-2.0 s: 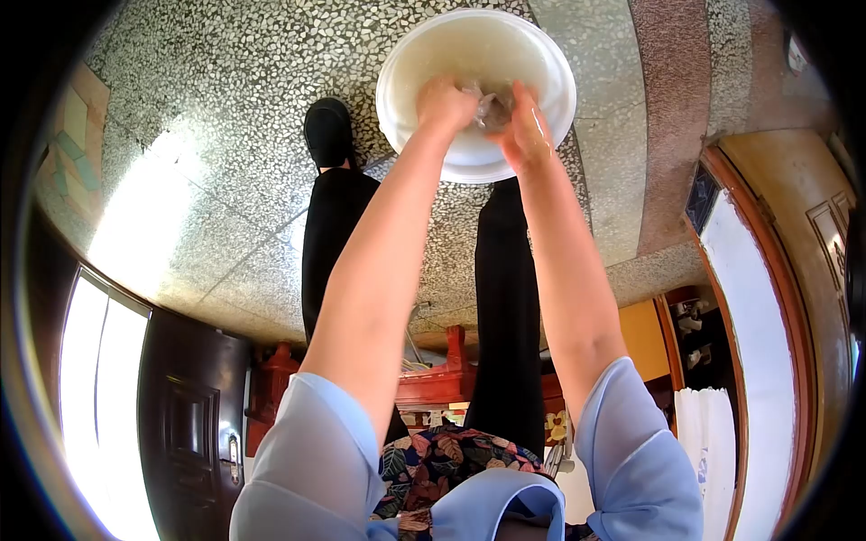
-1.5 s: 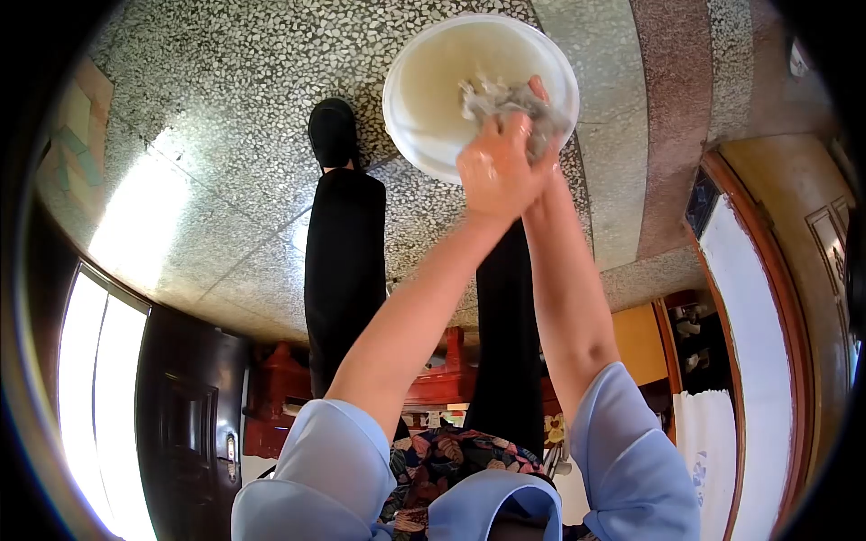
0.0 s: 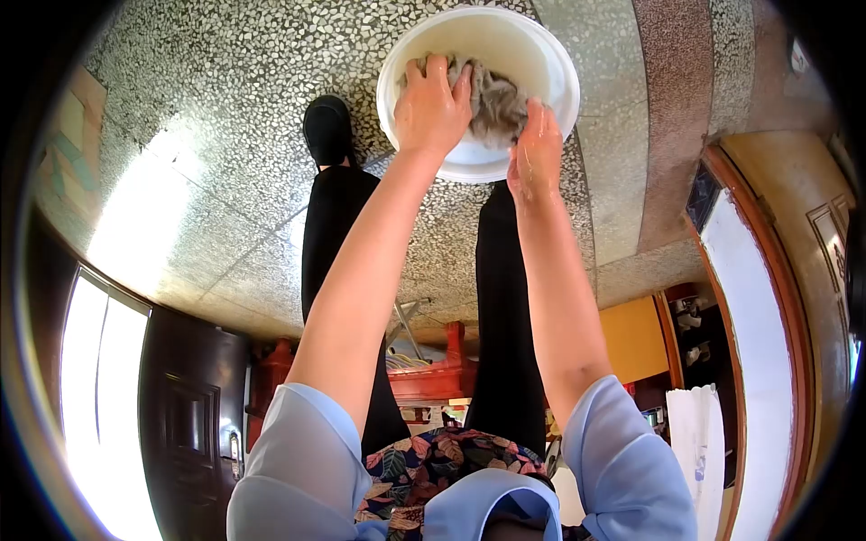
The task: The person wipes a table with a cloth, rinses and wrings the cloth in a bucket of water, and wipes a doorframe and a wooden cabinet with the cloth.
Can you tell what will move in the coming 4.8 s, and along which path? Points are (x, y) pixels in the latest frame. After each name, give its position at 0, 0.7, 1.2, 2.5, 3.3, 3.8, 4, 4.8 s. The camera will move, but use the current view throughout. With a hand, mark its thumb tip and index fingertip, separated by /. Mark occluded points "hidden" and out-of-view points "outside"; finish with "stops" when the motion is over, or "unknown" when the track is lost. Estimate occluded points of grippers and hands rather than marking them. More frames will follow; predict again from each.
grey cleaning cloth: (487, 100) (498, 126) (516, 147) (508, 135) (501, 155) (501, 154) (498, 135) (506, 103)
left hand: (469, 77)/(448, 61) (472, 92)/(462, 85) (479, 127)/(485, 115) (507, 172)/(489, 150) (474, 125)/(526, 144) (529, 180)/(523, 167) (519, 162)/(508, 140) (504, 160)/(474, 124)
right hand: (529, 101)/(515, 96) (486, 153)/(509, 138) (559, 148)/(557, 122) (492, 84)/(488, 86) (550, 94)/(529, 64) (481, 95)/(461, 88) (479, 89)/(459, 91) (481, 91)/(480, 93)

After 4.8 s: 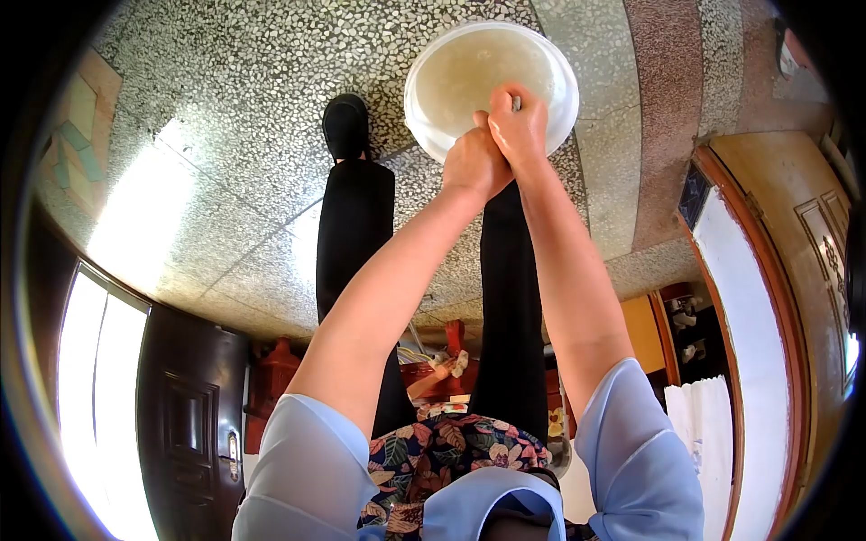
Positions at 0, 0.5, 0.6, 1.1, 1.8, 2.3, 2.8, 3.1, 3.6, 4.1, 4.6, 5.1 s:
grey cleaning cloth: (516, 105) (511, 244) (540, 338) outside outside outside outside (585, 527) (619, 503) (621, 468) (646, 475) (663, 510)
left hand: (513, 154)/(487, 123) (525, 275)/(525, 230) (527, 363)/(537, 310) outside unknown
right hand: (495, 94)/(494, 96) (536, 245)/(525, 211) (566, 372)/(561, 322) outside outside outside outside/(602, 534) (591, 518)/(601, 506) (627, 489)/(631, 485) (629, 468)/(627, 465) (649, 473)/(649, 478) (670, 508)/(668, 512)

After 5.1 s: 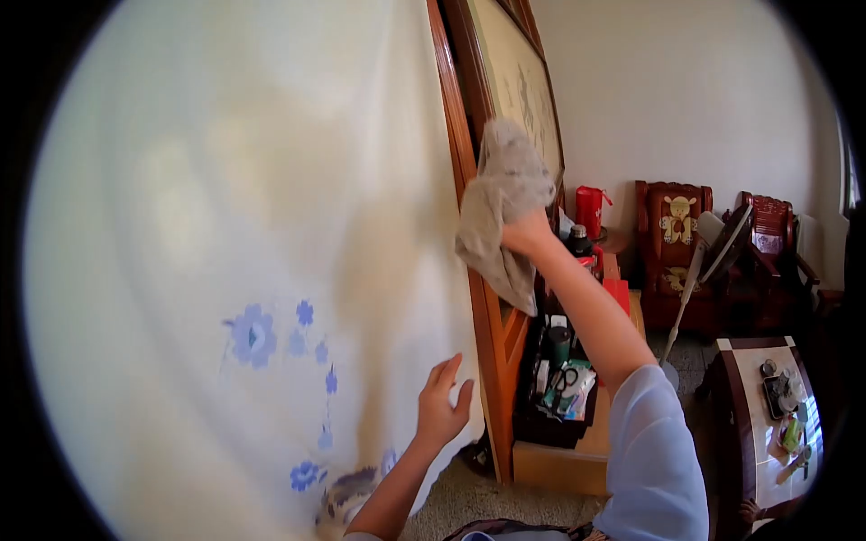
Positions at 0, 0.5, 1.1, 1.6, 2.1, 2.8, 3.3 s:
grey cleaning cloth: (503, 203) (446, 48) (453, 98) (503, 269) (503, 377) (535, 334) (540, 323)
white door curtain with blue flowers: (257, 270) (257, 270) (257, 270) (257, 270) (342, 303) (362, 311) (373, 349)
left hand: (470, 385)/(460, 357) (501, 279)/(475, 242) (497, 279)/(474, 244) (480, 303)/(463, 276) (463, 319)/(448, 295) (481, 343)/(464, 323) (495, 365)/(478, 349)
right hand: (473, 220)/(477, 182) (414, 23)/(424, 5) (430, 71)/(434, 52) (470, 288)/(489, 247) (494, 369)/(500, 347) (532, 308)/(534, 294) (526, 313)/(522, 305)

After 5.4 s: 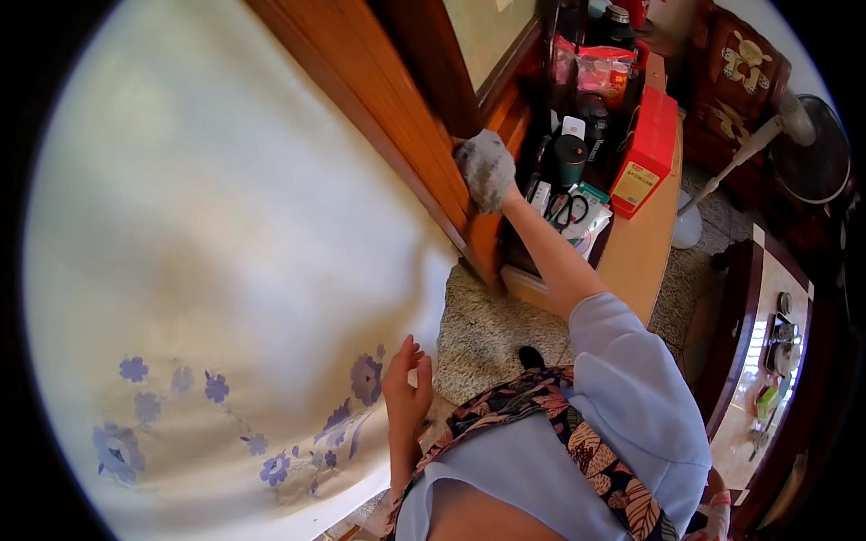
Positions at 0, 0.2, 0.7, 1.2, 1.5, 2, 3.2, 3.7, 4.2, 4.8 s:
grey cleaning cloth: (486, 169) (489, 193) (513, 258) (433, 361) (387, 453) (257, 529) hidden hidden (248, 526) (337, 489)
white door curtain with blue flowers: (230, 277) (230, 277) (230, 277) (217, 458) (181, 355) (112, 342) (236, 403) stops
left hand: (423, 360)/(411, 339) (418, 373)/(402, 352) (322, 453)/(290, 458) (288, 530)/outside (305, 495)/(270, 487) (314, 540)/(296, 530) unknown
right hand: (479, 165)/(468, 155) (472, 180)/(465, 165) (485, 246)/(485, 240) (412, 346)/(410, 338) (396, 466)/(392, 462) outside/(279, 536) unknown

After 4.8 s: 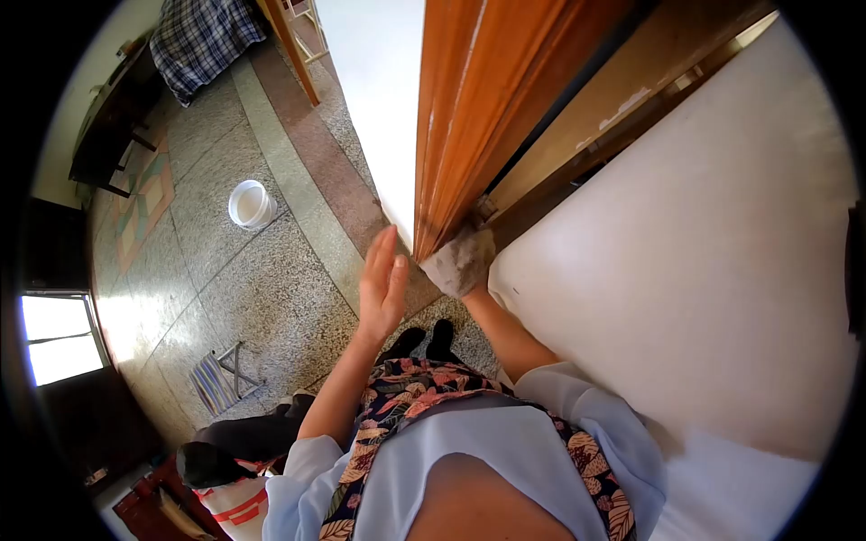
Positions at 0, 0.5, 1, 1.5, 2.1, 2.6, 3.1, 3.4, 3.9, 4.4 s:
grey cleaning cloth: (460, 261) (447, 283) (427, 311) (406, 268) (467, 246) (443, 265) (458, 255) (482, 245) hidden (613, 182)
white door curtain with blue flowers: (690, 284) (690, 284) (690, 284) (677, 303) (702, 466) outside (713, 491) (747, 414) (783, 425) (754, 425)
left hand: (401, 259)/(392, 229) (394, 289)/(396, 282) (413, 290)/(436, 286) (405, 273)/(415, 263) (500, 262)/(499, 248) (470, 273)/(461, 274) (504, 268)/(481, 281) (537, 293)/(530, 255) unknown
right hand: (443, 242)/(447, 236) (440, 270)/(444, 259) (416, 328)/(406, 307) (495, 324)/(493, 310) (619, 414)/(626, 408) (614, 492)/(619, 490) (612, 455)/(633, 452) (622, 423)/(644, 419) (627, 431)/(644, 425) (612, 423)/(624, 416)

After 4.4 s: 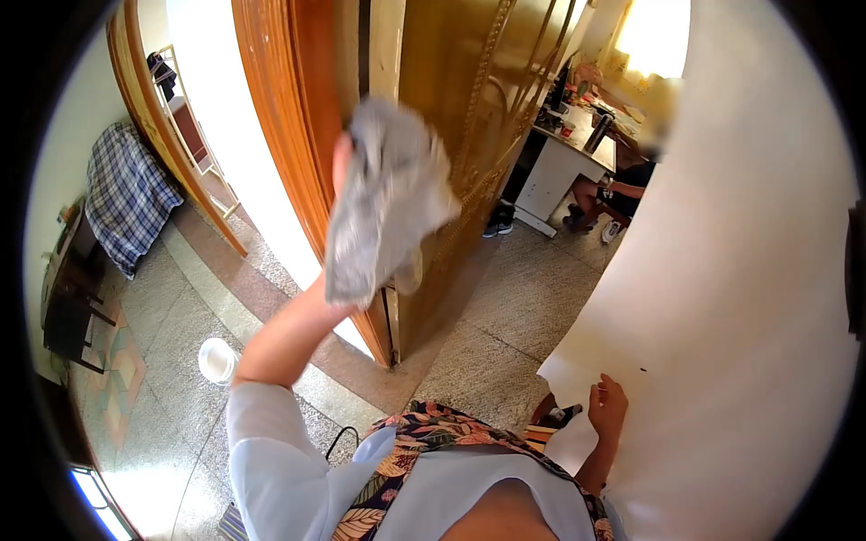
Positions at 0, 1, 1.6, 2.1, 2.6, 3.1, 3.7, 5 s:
grey cleaning cloth: (388, 196) (378, 350) (393, 325) (385, 280) (389, 247) (396, 255) (408, 294) hidden
white door curtain with blue flowers: (731, 298) (712, 374) (684, 228) (643, 171) (622, 147) (579, 146) (579, 146) (645, 315)
left hand: (369, 202)/(376, 142) (370, 339)/(381, 328) (380, 332)/(378, 323) (382, 309)/(386, 293) (384, 269)/(384, 267) (386, 283)/(392, 275) (340, 310)/(342, 305) (354, 387)/(356, 298)
right hand: (595, 388)/(602, 376) (597, 396)/(602, 387) (585, 372)/(590, 362) (552, 349)/(556, 336) (483, 356)/(477, 342) (410, 339)/(396, 308) (412, 325)/(419, 306) (368, 328)/(379, 312)

